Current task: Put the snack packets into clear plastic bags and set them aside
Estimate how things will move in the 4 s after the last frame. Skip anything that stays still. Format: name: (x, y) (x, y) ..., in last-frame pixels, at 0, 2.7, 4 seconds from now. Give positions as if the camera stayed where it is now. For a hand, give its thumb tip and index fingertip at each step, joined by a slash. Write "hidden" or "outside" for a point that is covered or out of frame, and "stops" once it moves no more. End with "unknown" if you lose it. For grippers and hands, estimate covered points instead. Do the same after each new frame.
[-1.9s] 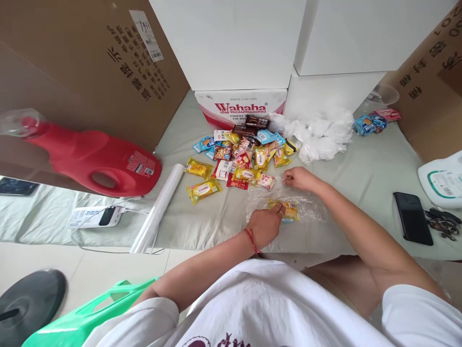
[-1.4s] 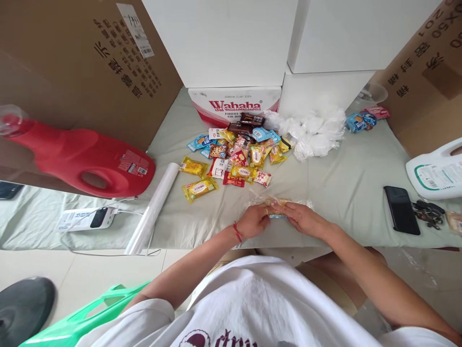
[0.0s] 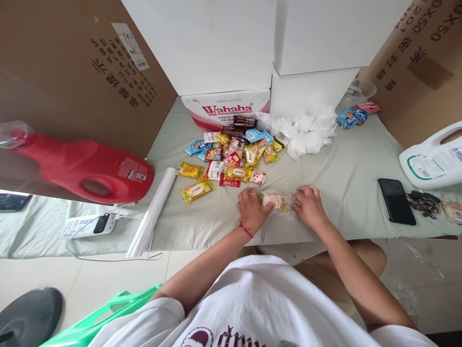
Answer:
yellow snack packet: (276, 202) hidden (343, 116)
clear plastic wrap: (277, 203) hidden (343, 116)
left hand: (271, 204)/(261, 193) (223, 218)/(227, 216) (265, 190)/(262, 193)
right hand: (292, 204)/(292, 198) (342, 92)/(334, 98) (267, 192)/(271, 194)

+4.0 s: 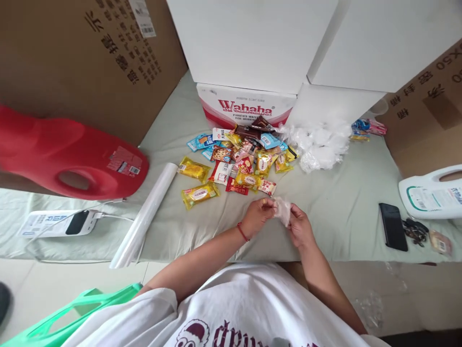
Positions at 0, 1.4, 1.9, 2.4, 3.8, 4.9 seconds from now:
clear plastic wrap: (282, 210) (284, 222) (277, 208) (278, 211) (294, 210) (285, 223)
left hand: (281, 207)/(275, 207) (277, 207)/(268, 207) (252, 212)/(247, 208) (245, 222)/(240, 215) (266, 219)/(266, 223) (249, 190)/(246, 193)
right hand: (283, 208)/(284, 210) (306, 207)/(302, 208) (314, 207)/(313, 205) (310, 198)/(308, 201) (292, 232)/(294, 223) (282, 270)/(275, 267)

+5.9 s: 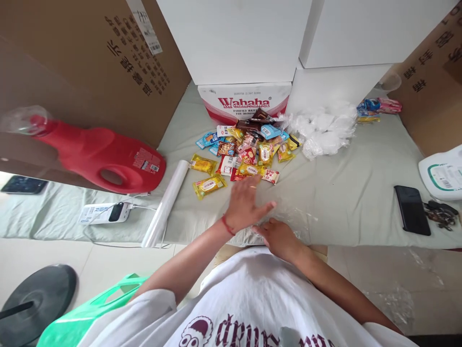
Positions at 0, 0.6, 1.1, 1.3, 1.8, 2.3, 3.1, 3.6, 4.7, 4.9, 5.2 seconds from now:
clear plastic wrap: (283, 212) (277, 210) (273, 214) (278, 212) (274, 208) (280, 206) (272, 214) stops
pair of brown chocolate packets: (248, 126) (248, 126) (248, 126) (248, 126) (248, 126) (248, 126) (248, 126) (248, 126) (268, 199) (266, 204) (269, 200)
left hand: (269, 204)/(260, 182) (265, 188)/(262, 197) (242, 192)/(240, 200) (253, 194)/(253, 202) (243, 205)/(241, 199) (262, 200)/(266, 191) (250, 199)/(252, 185) stops
right hand: (265, 237)/(253, 228) (287, 224)/(274, 215) (306, 234)/(298, 230) (295, 191)/(312, 170) (301, 183)/(299, 184) (302, 227)/(297, 226) (290, 188)/(287, 190) (258, 112)/(259, 115) (275, 205)/(272, 198) (272, 209)/(268, 205) (275, 196)/(269, 196)

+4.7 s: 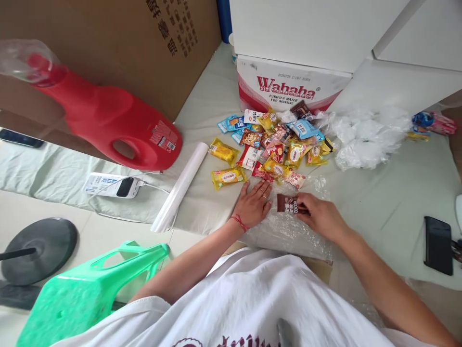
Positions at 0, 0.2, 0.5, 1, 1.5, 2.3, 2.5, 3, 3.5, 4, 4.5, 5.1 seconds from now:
pair of brown chocolate packets: (290, 204) (286, 209) (294, 207) (286, 209) (287, 214) stops
brown chocolate packet: (301, 111) (301, 111) (301, 111) (301, 111) (301, 111) (321, 100) (308, 183) (289, 211) (288, 213) stops
left hand: (271, 201)/(274, 186) (271, 201)/(274, 186) (272, 201)/(273, 186) (271, 201)/(274, 186) (270, 201)/(273, 186) (270, 201)/(273, 186) (270, 201)/(274, 186) (271, 201)/(274, 186) (267, 200)/(271, 187) (258, 198)/(253, 178) (240, 206)/(247, 196) (274, 233)/(279, 230)
right hand: (298, 213)/(296, 205) (293, 216)/(289, 210) (305, 206)/(296, 203) (293, 219)/(287, 203) (293, 191)/(291, 181) (330, 103)/(334, 107) (321, 187)/(325, 194) (292, 219)/(296, 198) (305, 188)/(306, 174) (299, 177)/(295, 178) (296, 231)/(285, 227) (300, 257)/(290, 252)

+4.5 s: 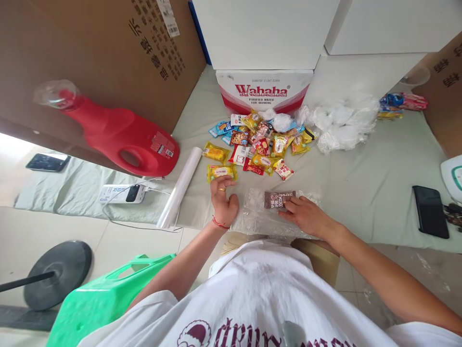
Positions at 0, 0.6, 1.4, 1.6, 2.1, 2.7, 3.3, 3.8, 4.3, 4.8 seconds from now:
clear plastic wrap: (278, 210) (291, 210) (275, 202) (276, 201) (274, 202) (277, 202) (287, 205) (291, 209) (302, 203) (317, 198)
pair of brown chocolate packets: (279, 201) (280, 202) (278, 202) (280, 201) (279, 204) (273, 201) (287, 206) (290, 208) (302, 203) (317, 198)
brown chocolate packet: (279, 200) (281, 201) (278, 201) (280, 200) (279, 203) (272, 200) (287, 205) (290, 207) (302, 202) (317, 197)
left hand: (231, 194)/(235, 184) (268, 218)/(273, 216) (253, 196)/(256, 201) (256, 194)/(257, 200) (252, 191)/(253, 189) (257, 196)/(256, 197) (276, 201)/(278, 192) (286, 209)/(283, 206) (298, 224)/(299, 219) (305, 192)/(304, 188)
right hand: (288, 214)/(278, 213) (295, 238)/(285, 234) (287, 195)/(290, 203) (291, 195)/(290, 198) (287, 194)/(287, 199) (279, 205)/(271, 197) (300, 208)/(299, 188) (305, 218)/(299, 218) (311, 209)/(305, 204) (323, 203)/(320, 194)

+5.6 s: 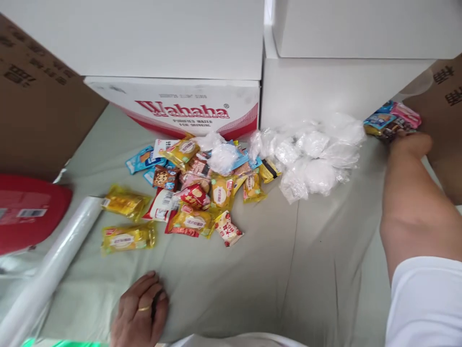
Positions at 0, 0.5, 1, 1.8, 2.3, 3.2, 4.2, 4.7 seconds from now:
clear plastic wrap: (347, 186) (392, 138) stops
pair of brown chocolate packets: (347, 186) (392, 138) stops
brown chocolate packet: (347, 186) (392, 138) stops
clear plastic wrap: hidden hidden (312, 207) (232, 303) (245, 299) (220, 294) (209, 313) (214, 323)
left hand: (161, 295)/(165, 287) (161, 300)/(166, 298) (154, 314)/(162, 311) (191, 346)/(209, 288) (192, 303)/(212, 276) (171, 305)/(179, 295) (196, 301)/(197, 295) (177, 309)/(178, 298)

